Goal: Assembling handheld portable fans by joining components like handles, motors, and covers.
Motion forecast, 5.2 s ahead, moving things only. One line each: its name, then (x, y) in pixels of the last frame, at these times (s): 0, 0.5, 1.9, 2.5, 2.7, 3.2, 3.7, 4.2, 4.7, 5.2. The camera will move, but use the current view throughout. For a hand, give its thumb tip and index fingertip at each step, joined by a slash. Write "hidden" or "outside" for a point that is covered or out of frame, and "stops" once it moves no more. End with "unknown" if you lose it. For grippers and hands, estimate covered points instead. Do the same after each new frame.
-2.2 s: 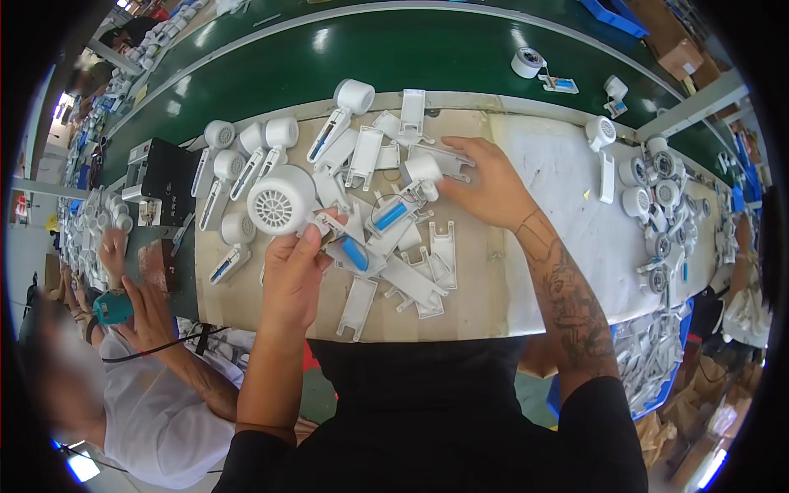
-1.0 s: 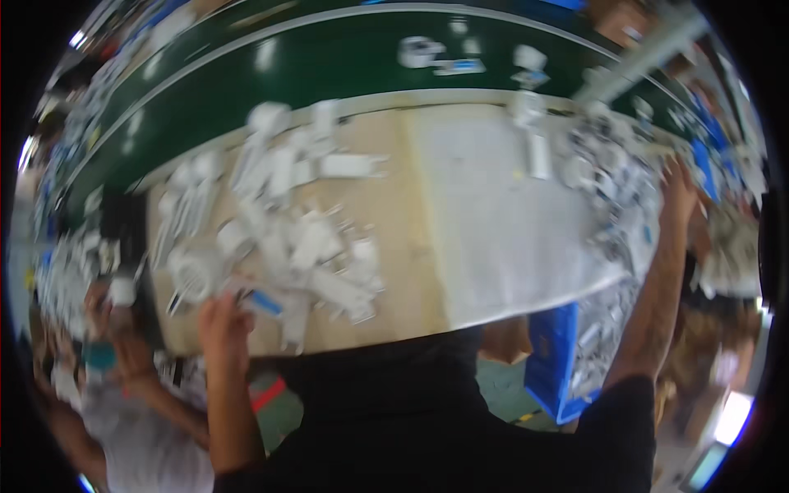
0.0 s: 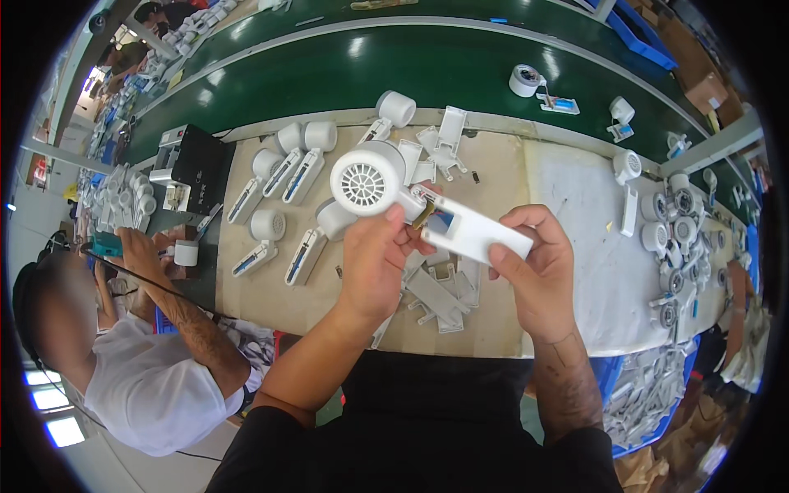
white handheld fan with blue battery: (397, 195) (423, 220) (414, 207) (329, 244) (231, 284) (211, 254) (232, 239) (230, 240) stops
white handheld fan with blue battery: (540, 90) (540, 90) (540, 90) (540, 90) (540, 90) (540, 90) (540, 90) (462, 76) (526, 121) (504, 229)
white plastic handle cover: (478, 234) (492, 276) (434, 242) (357, 274) hidden hidden hidden hidden hidden hidden
left hand: (394, 203)/(428, 190) (428, 230)/(443, 205) (390, 218)/(403, 202) (335, 255)/(332, 250) (252, 297)/(244, 290) (224, 274)/(209, 269) (233, 257)/(226, 246) (263, 231)/(257, 217) (485, 152)/(497, 144) (481, 222)/(486, 232)
right hand: (493, 252)/(499, 229) (493, 277)/(460, 224) (451, 271)/(455, 268) (447, 306)/(466, 313) (492, 294)/(503, 304) (509, 287)/(521, 302) (518, 228)/(534, 243) (441, 80)/(438, 53) (556, 84)/(545, 65) (541, 236)/(529, 211)

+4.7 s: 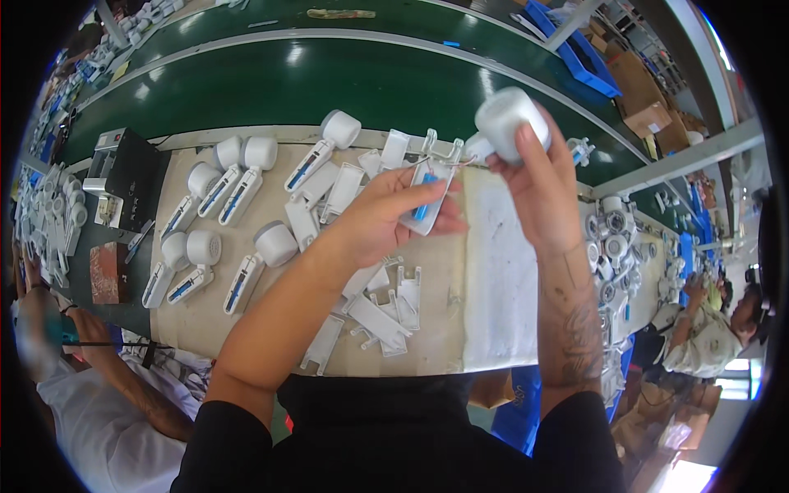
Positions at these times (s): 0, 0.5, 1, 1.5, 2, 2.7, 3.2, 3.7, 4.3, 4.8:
white handheld fan with blue battery: (475, 150) (456, 260) (493, 255) (501, 271) (460, 281) (368, 249) (295, 232) (329, 219) (374, 223) (384, 244)
white plastic handle cover: hidden hidden hidden hidden hidden hidden (407, 292) (434, 275) (425, 265) (424, 331)
left hand: (442, 186)/(448, 175) (435, 256)/(436, 262) (458, 249)/(473, 259) (484, 292)/(482, 281) (463, 304)/(462, 302) (391, 266)/(390, 229) (295, 241)/(316, 230) (334, 227)/(356, 216) (363, 234)/(398, 212) (390, 266)/(412, 227)
right hand: (523, 129)/(510, 105) (487, 264)/(474, 239) (532, 271)/(551, 203) (545, 288)/(551, 210) (482, 266)/(464, 216) (412, 271)/(414, 257) (410, 286)/(426, 277) (439, 276)/(444, 255) (447, 269)/(437, 261) (445, 289)/(444, 258)

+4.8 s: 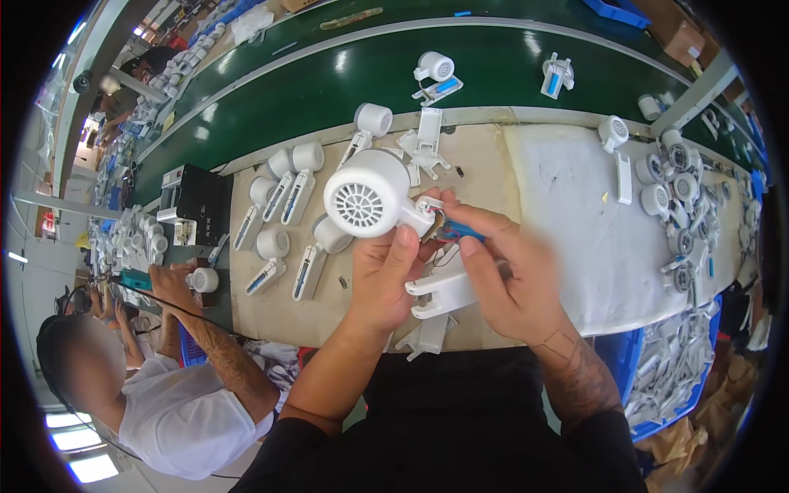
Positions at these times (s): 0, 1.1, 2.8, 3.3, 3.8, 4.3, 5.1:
white handheld fan with blue battery: (401, 210) (415, 217) (273, 294) stops
white handheld fan with blue battery: (436, 76) (436, 76) (381, 88) (379, 81) (460, 188) (478, 243) (358, 212)
white plastic handle cover: (450, 290) (476, 234) hidden hidden hidden (286, 321) (286, 321)
white plastic handle cover: (452, 261) (452, 261) (452, 261) (452, 261) hidden hidden (508, 224)
left hand: (405, 227)/(429, 190) (421, 233)/(442, 197) (270, 308)/(253, 295) (309, 171)/(296, 149) (452, 214)/(466, 199) (490, 278)/(498, 258) (361, 211)/(390, 203)
right hand: (470, 245)/(457, 211) (469, 229)/(481, 219) (379, 94)/(405, 72) (371, 65)/(380, 38) (488, 153)/(479, 97) (489, 212)/(460, 175) (523, 234)/(510, 206)

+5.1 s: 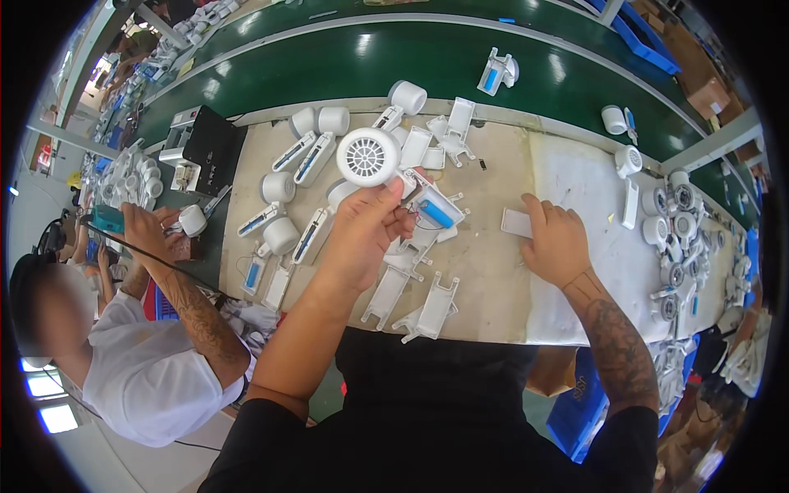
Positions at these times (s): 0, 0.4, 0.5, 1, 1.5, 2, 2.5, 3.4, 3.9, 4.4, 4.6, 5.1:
white handheld fan with blue battery: (394, 177) (417, 169) (412, 165) (415, 168) (406, 180) (387, 134) (263, 132) (264, 142) stops
white handheld fan with blue battery: (498, 71) (498, 71) (498, 71) (498, 71) (498, 71) (498, 71) (498, 71) (529, 177) (527, 209) (535, 200) (531, 201) (529, 214)
white plastic handle cover: (519, 224) (545, 197) (540, 211) (526, 202) (457, 208) (415, 187) (256, 165) stops
left hand: (396, 178)/(422, 178) (406, 173)/(444, 176) (398, 171)/(438, 168) (402, 174)/(432, 183) (436, 195)/(435, 171) (388, 154)/(383, 160) (271, 151)/(257, 146) (494, 141)/(505, 143) (484, 163)/(501, 178) (520, 218)/(525, 200) (516, 220)/(522, 204) (529, 249)/(528, 247)
right hand: (533, 236)/(525, 207) (530, 197)/(530, 185) (543, 186)/(547, 167) (552, 216)/(561, 187) (484, 223)/(493, 208) (459, 233)/(460, 243) (494, 105)/(496, 92) (579, 171)/(530, 152) (546, 261)/(567, 155) (585, 203)/(572, 143) (580, 206)/(568, 144) (566, 183)/(543, 172)

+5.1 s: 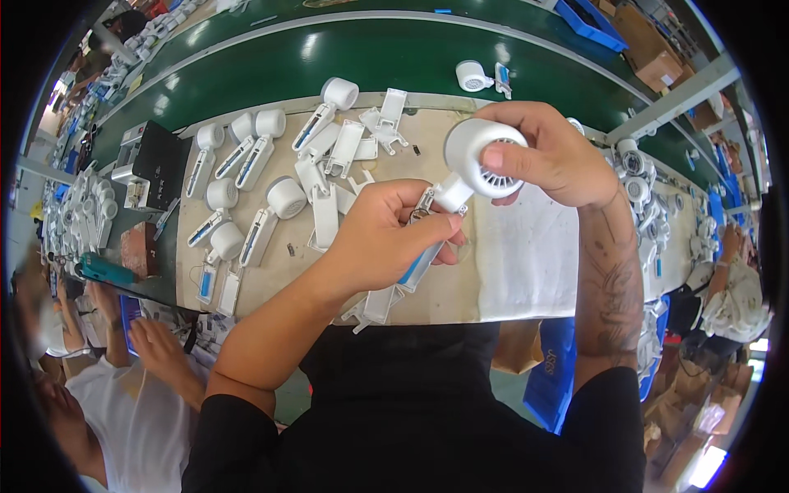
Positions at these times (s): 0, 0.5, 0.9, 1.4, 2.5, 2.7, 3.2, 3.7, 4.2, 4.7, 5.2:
white handheld fan with blue battery: (459, 187) (432, 197) (297, 152) (344, 177) (307, 149) (328, 152) (347, 160) (350, 136) (340, 143) (352, 154) (328, 169)
white plastic handle cover: hidden hidden hidden hidden (442, 227) (472, 219) (426, 197) (421, 227) (424, 208) (411, 189) (400, 199)
white plastic handle cover: hidden hidden hidden hidden (408, 257) (421, 243) stops
left hand: (459, 220)/(460, 220) (433, 212)/(440, 215) (310, 159)/(328, 145) (378, 197)/(380, 151) (304, 148)/(333, 140) (330, 154)/(351, 143) (336, 164)/(374, 153) (351, 139)/(375, 146) (346, 145)/(365, 149) (330, 152)/(373, 142) (372, 192)/(367, 156)
right hand: (484, 147)/(466, 144) (436, 155)/(435, 157) (397, 273)/(396, 260) (414, 198)/(418, 176) (430, 269)/(422, 257) (473, 223)/(476, 214) (455, 204)/(456, 190) (425, 210)/(426, 192) (420, 201)/(429, 198) (432, 199)/(428, 177) (436, 200)/(462, 171)

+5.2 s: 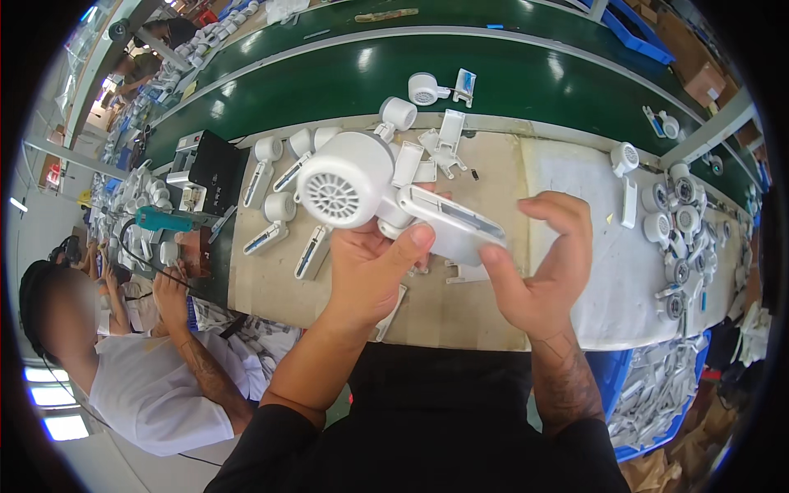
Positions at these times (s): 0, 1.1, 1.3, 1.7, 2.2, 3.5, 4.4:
white handheld fan with blue battery: (385, 200) (272, 271) stops
white handheld fan with blue battery: (439, 89) (439, 89) (454, 82) (487, 90) (515, 172) (407, 191) (381, 186)
white plastic handle cover: (454, 234) (266, 293) stops
left hand: (427, 226)/(424, 187) (272, 299)/(254, 278) (248, 286)/(239, 277) (403, 176)/(359, 119) (476, 186)/(496, 191) (427, 204)/(443, 183) (390, 190)/(412, 182)
right hand: (489, 235)/(515, 208) (425, 99)/(396, 80) (420, 84)/(412, 61) (462, 54)/(463, 44) (559, 122)/(531, 88) (501, 259)/(508, 237) (497, 277)/(494, 256)

